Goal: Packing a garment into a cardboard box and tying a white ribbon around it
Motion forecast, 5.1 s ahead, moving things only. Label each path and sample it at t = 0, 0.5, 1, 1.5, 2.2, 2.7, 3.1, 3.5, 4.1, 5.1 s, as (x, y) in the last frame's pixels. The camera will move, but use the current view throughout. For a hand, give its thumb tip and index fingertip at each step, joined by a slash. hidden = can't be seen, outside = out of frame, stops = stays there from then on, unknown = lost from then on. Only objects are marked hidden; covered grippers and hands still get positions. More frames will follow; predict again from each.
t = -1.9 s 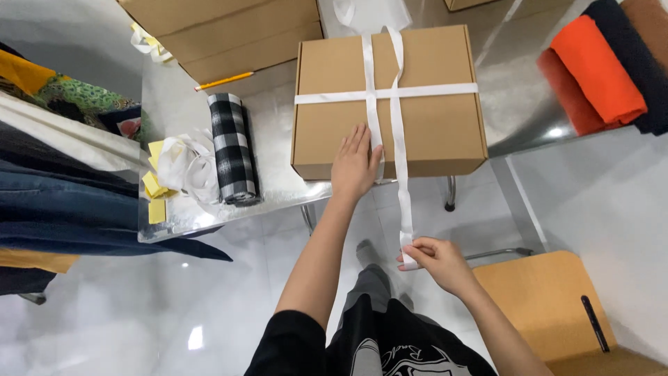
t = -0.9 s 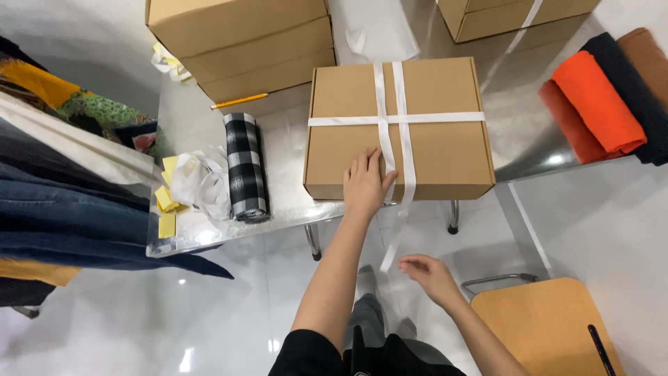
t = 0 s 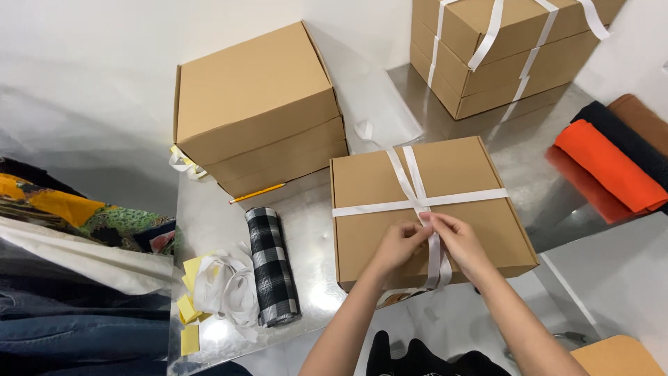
left hand: (430, 228)/(426, 237) (406, 205)/(414, 209) (400, 217)/(410, 233) (412, 220)/(408, 219) (386, 225)/(385, 228) (389, 224)/(391, 222) (411, 237)/(407, 219) (396, 203)/(393, 190) (400, 195)/(395, 194) (400, 136)/(392, 135)
right hand: (433, 216)/(425, 210) (435, 255)/(425, 268) (406, 191)/(395, 195) (425, 257)/(414, 250) (417, 230)/(406, 236) (422, 239)/(412, 246) (426, 239)/(416, 247) (422, 224)/(414, 230) (414, 215)/(408, 223) (401, 169)/(403, 173)

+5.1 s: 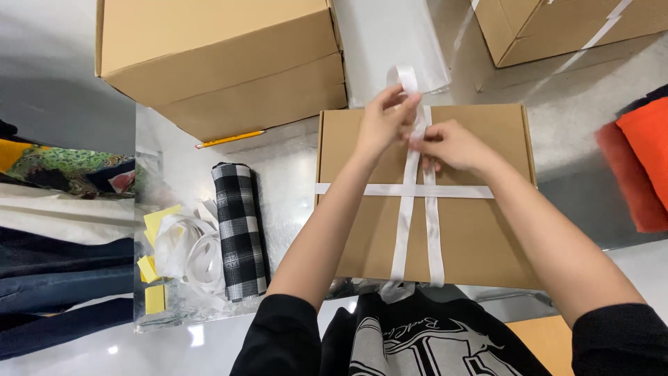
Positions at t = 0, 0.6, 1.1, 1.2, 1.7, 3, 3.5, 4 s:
left hand: (419, 99)/(409, 92) (425, 102)/(418, 100) (425, 166)/(411, 164) (428, 193)/(417, 194) (441, 217)/(427, 217) (435, 213)/(429, 222) (417, 201)/(416, 209) (401, 204)/(421, 192)
right hand: (411, 144)/(413, 148) (422, 134)/(421, 122) (417, 143)/(419, 138) (413, 142)/(416, 137) (416, 135)/(420, 136) (420, 128)/(425, 132) (477, 125)/(472, 135) (611, 236)/(588, 237)

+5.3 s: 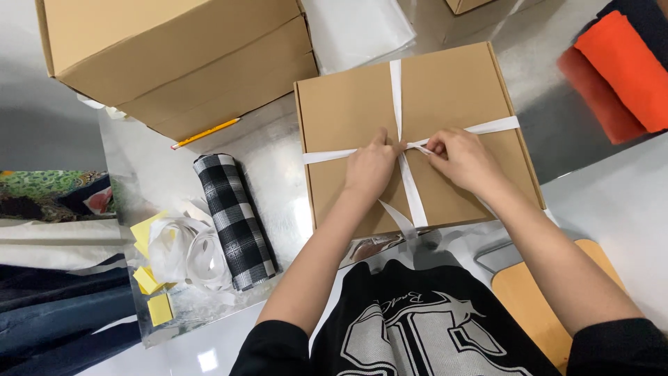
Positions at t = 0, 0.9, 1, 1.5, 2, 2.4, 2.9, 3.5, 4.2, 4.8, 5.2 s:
white ribbon: (403, 148) (406, 145) (406, 145) (410, 143) (412, 141) (409, 142) (413, 147) (414, 147) stops
left hand: (382, 157)/(406, 148) (415, 169)/(409, 170) (424, 169)/(416, 172) (427, 168)/(420, 178) (422, 166)/(417, 171) (420, 167)/(416, 171) (427, 165)/(420, 169) (423, 154)/(420, 162) (435, 170)/(432, 175) (436, 160)/(430, 169) (436, 160)/(430, 167)
right hand: (430, 160)/(432, 150) (389, 97)/(389, 93) (386, 99)/(387, 95) (383, 89)/(382, 81) (406, 81)/(396, 58) (403, 71)/(392, 65) (408, 68)/(400, 67) (412, 63)/(403, 63) (411, 131)/(419, 129) (414, 116)/(419, 129) (420, 100)/(424, 114)

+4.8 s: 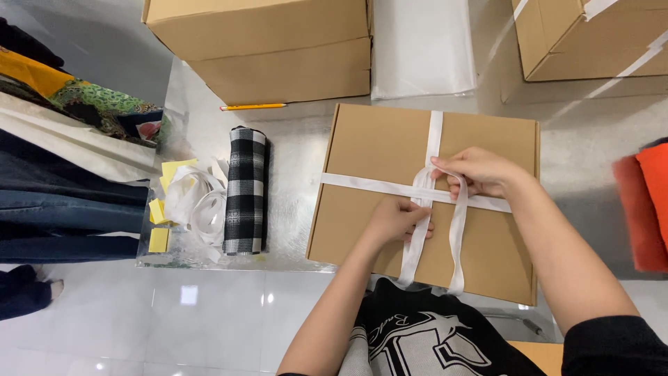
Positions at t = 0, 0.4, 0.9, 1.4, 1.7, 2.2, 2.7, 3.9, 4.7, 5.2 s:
white ribbon: (426, 194) (428, 193) (425, 191) (413, 191) (412, 192) (413, 189) (409, 197) (415, 201) (421, 197) (423, 198)
left hand: (435, 212)/(428, 217) (436, 211)/(430, 215) (413, 207)/(413, 214) (375, 170)/(374, 182) (371, 155)/(372, 162) (397, 124)/(397, 136) (412, 171)/(410, 178) (431, 191)/(438, 184) (438, 195)/(443, 184) (430, 197)/(443, 192)
right hand: (432, 163)/(434, 177) (446, 151)/(445, 164) (475, 158)/(475, 172) (520, 227)/(502, 247) (502, 258)/(490, 268) (504, 180)/(488, 197) (440, 184)/(433, 200) (434, 195)/(420, 188) (434, 204)/(427, 192) (452, 206)/(458, 192)

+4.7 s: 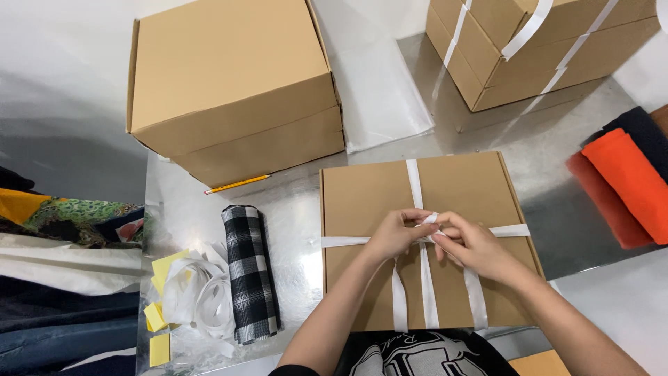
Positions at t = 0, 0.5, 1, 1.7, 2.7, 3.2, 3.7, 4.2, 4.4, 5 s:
left hand: (438, 230)/(438, 218) (432, 233)/(442, 226) (420, 246)/(443, 248) (424, 234)/(440, 230) (415, 231)/(426, 217) (403, 226)/(405, 226) (342, 225)/(343, 225) (339, 234)/(339, 238) (386, 285)/(381, 289) (424, 226)/(434, 213)
right hand: (438, 239)/(428, 229) (453, 236)/(455, 222) (454, 226)/(452, 218) (447, 228)/(445, 221) (452, 234)/(449, 229) (442, 237)/(438, 233) (489, 233)/(486, 234) (510, 226)/(508, 233) (489, 191)/(483, 193) (477, 222)/(470, 214)

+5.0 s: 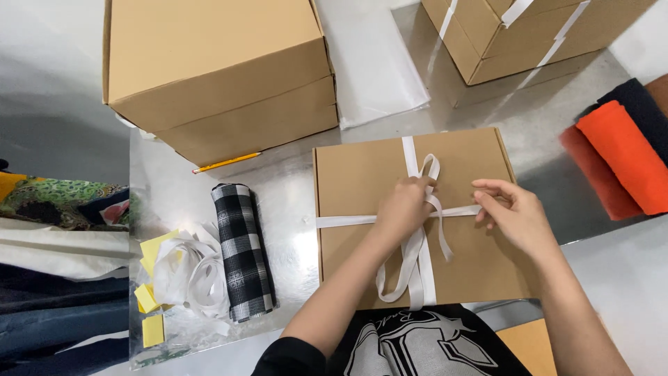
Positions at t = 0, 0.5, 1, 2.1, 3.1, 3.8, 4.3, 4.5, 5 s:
white ribbon: (426, 212) (425, 212) (427, 219) (436, 210) (435, 210) (427, 213) (438, 212) (443, 210) (455, 211)
left hand: (423, 201)/(433, 188) (360, 223)/(363, 226) (380, 183)/(390, 185) (437, 138)/(449, 128) (416, 185)/(413, 180) (390, 190)/(369, 166) (445, 226)/(437, 206) (440, 216)/(437, 205) (445, 212)/(448, 212)
right hand: (477, 195)/(470, 188) (403, 305)/(394, 282) (468, 255)/(467, 248) (430, 181)/(432, 170) (416, 158)/(405, 154) (480, 194)/(459, 194) (518, 142)/(490, 145) (511, 148)/(489, 152) (533, 181)/(515, 185)

